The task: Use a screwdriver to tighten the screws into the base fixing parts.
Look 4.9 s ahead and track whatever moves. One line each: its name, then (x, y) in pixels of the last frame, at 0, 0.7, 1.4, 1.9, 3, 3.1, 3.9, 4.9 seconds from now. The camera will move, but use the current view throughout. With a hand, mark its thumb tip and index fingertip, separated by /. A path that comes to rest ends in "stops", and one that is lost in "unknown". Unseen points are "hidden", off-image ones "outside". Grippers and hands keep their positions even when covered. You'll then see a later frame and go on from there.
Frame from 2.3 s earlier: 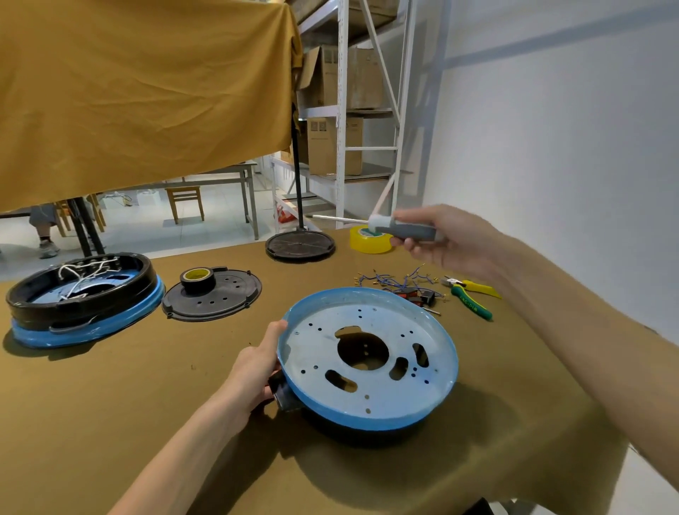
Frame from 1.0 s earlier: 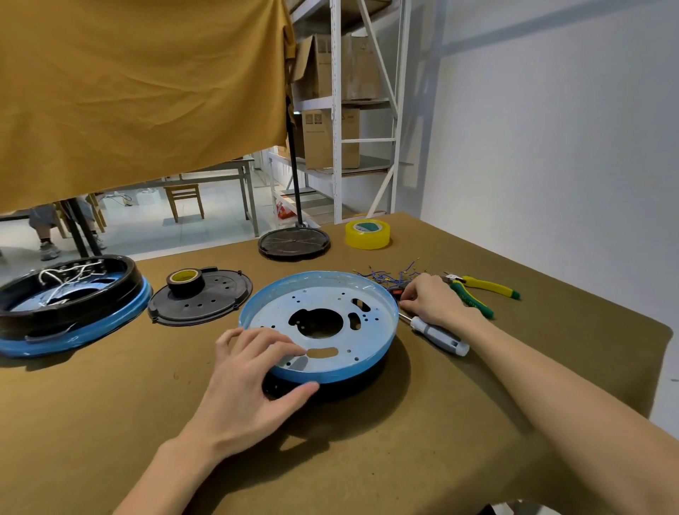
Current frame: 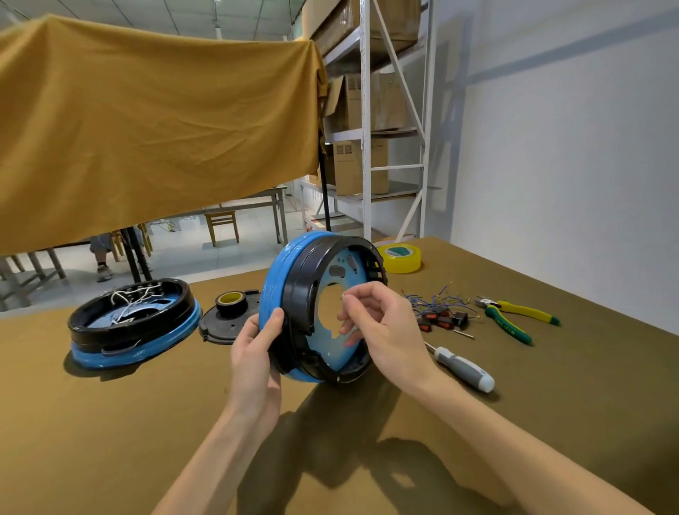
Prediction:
blue and black round appliance base: (321, 308) (327, 309) (327, 303) (323, 329) (330, 338) (328, 339) (340, 339) (363, 349)
left hand: (281, 314)/(288, 312) (290, 315)/(295, 311) (312, 317)/(308, 320) (337, 364)/(337, 350) (313, 354)/(307, 381) (310, 357)/(307, 380) (290, 338)/(283, 371) (308, 346)/(301, 361)
right hand: (348, 299)/(342, 300) (333, 287)/(331, 292) (364, 313)/(358, 304) (376, 319)/(357, 356) (336, 360)/(329, 383) (347, 363)/(334, 384) (464, 326)/(464, 331) (342, 316)/(341, 311)

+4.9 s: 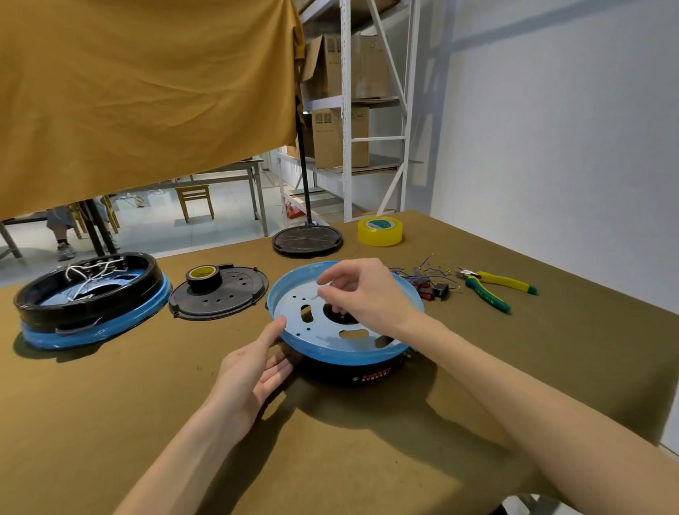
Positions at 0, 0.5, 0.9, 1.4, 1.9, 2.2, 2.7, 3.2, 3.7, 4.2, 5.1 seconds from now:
blue and black round appliance base: (345, 321) (347, 321) (358, 314) (369, 316) (372, 316) (368, 322) stops
long silver screw: hidden (302, 324) (295, 299) (288, 302) (289, 309) (290, 311) (291, 315) (293, 318) (284, 323) (286, 320) (290, 315)
left hand: (286, 319)/(280, 335) (283, 322)/(280, 332) (280, 321)/(283, 320) (279, 317)/(282, 312) (292, 324)/(294, 312) (291, 323)/(291, 312) (292, 323)/(294, 318) (293, 329)/(293, 323) stops
right hand: (322, 287)/(321, 282) (302, 307)/(297, 306) (302, 290)/(296, 283) (297, 296)/(295, 293) (293, 295)/(292, 293) (290, 309)/(292, 309) (291, 314)/(289, 312) (295, 306)/(294, 302) (294, 312)/(293, 311) (294, 323)/(289, 326) (294, 308)/(285, 305)

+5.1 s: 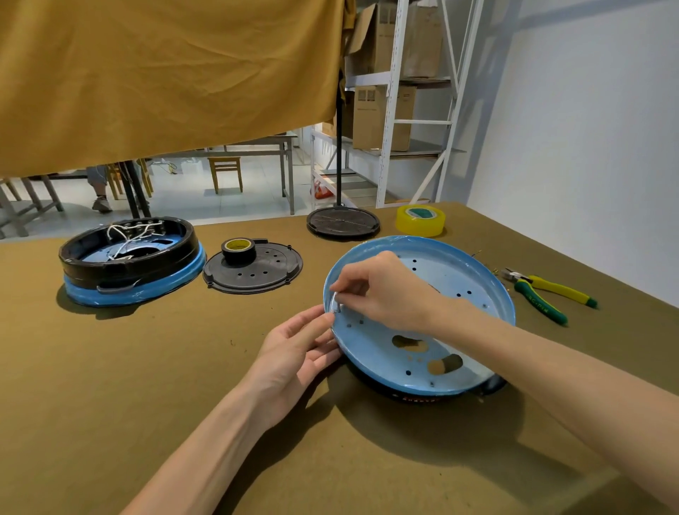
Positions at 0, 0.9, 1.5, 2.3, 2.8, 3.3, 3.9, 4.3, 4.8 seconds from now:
blue and black round appliance base: (419, 319) (438, 312) (434, 308) (438, 313) (445, 313) (431, 309) stops
long silver screw: (336, 302) (352, 289) (352, 299) (376, 280) (374, 290) (369, 291) (359, 292) (362, 292) (356, 296)
left hand: (336, 317)/(332, 307) (343, 323)/(340, 290) (357, 312)/(339, 292) (348, 319)/(338, 288) (347, 332)/(345, 283) (337, 306)/(346, 298) (336, 309)/(350, 311) (339, 303)/(358, 310) (335, 301)/(353, 308)
right hand: (339, 294)/(329, 290) (362, 283)/(364, 280) (361, 300)/(359, 293) (384, 274)/(388, 266) (382, 284)/(384, 275) (373, 286)/(378, 277) (363, 284)/(367, 273) (366, 283)/(371, 276) (359, 288)/(367, 278)

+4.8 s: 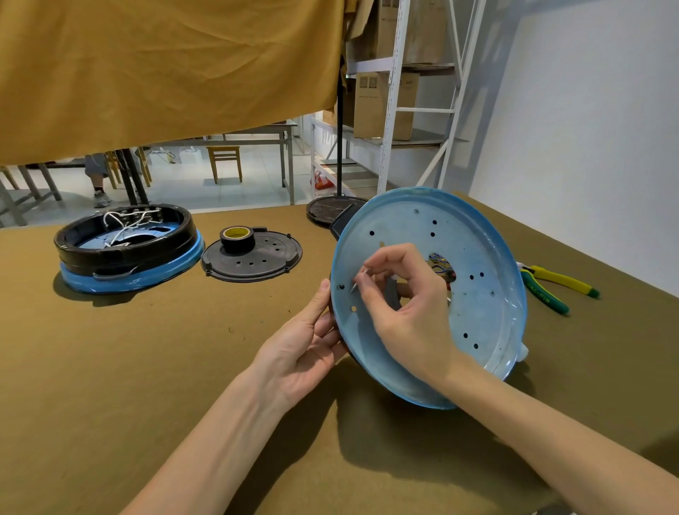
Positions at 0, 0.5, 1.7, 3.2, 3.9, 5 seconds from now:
blue and black round appliance base: (429, 297) (422, 291) (429, 296) (400, 301) (401, 308) (428, 331)
long silver screw: (356, 284) (370, 288) (353, 271) hidden (327, 266) hidden
left hand: (335, 288)/(353, 296) (341, 289)/(360, 294) (339, 284)/(350, 279) (322, 283)/(328, 278) (321, 295)/(330, 290) (333, 307)/(346, 303)
right hand: (360, 275)/(368, 265) (374, 279)/(381, 259) (361, 269)/(364, 260) (342, 241)/(349, 258) (337, 255)/(342, 266) (346, 275)/(354, 281)

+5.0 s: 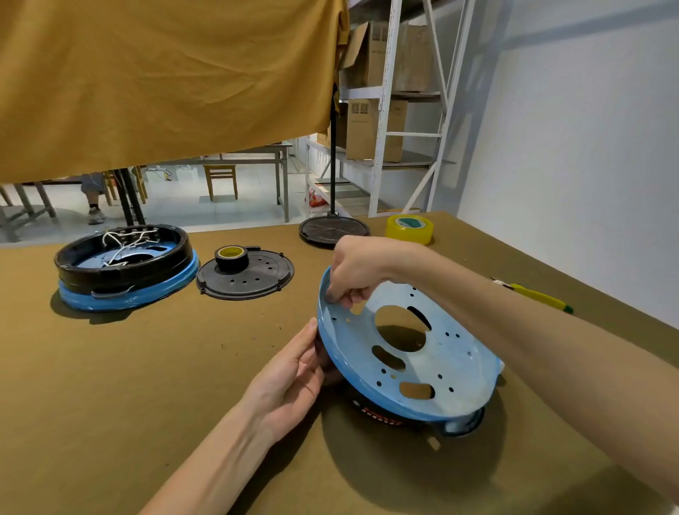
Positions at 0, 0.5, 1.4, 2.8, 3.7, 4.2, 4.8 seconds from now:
long silver screw: hidden (324, 301) (324, 316) hidden hidden hidden hidden
left hand: (320, 324)/(333, 320) (313, 324)/(327, 325) (319, 316)/(327, 337) (326, 318)/(332, 340) (328, 319)/(333, 339) (328, 317)/(333, 341) (326, 319)/(330, 343)
right hand: (333, 294)/(340, 299) (334, 294)/(326, 296) (324, 307)/(325, 311) (322, 308)/(324, 316) (326, 311)/(325, 316) (327, 312)/(328, 315) (322, 315)/(326, 321)

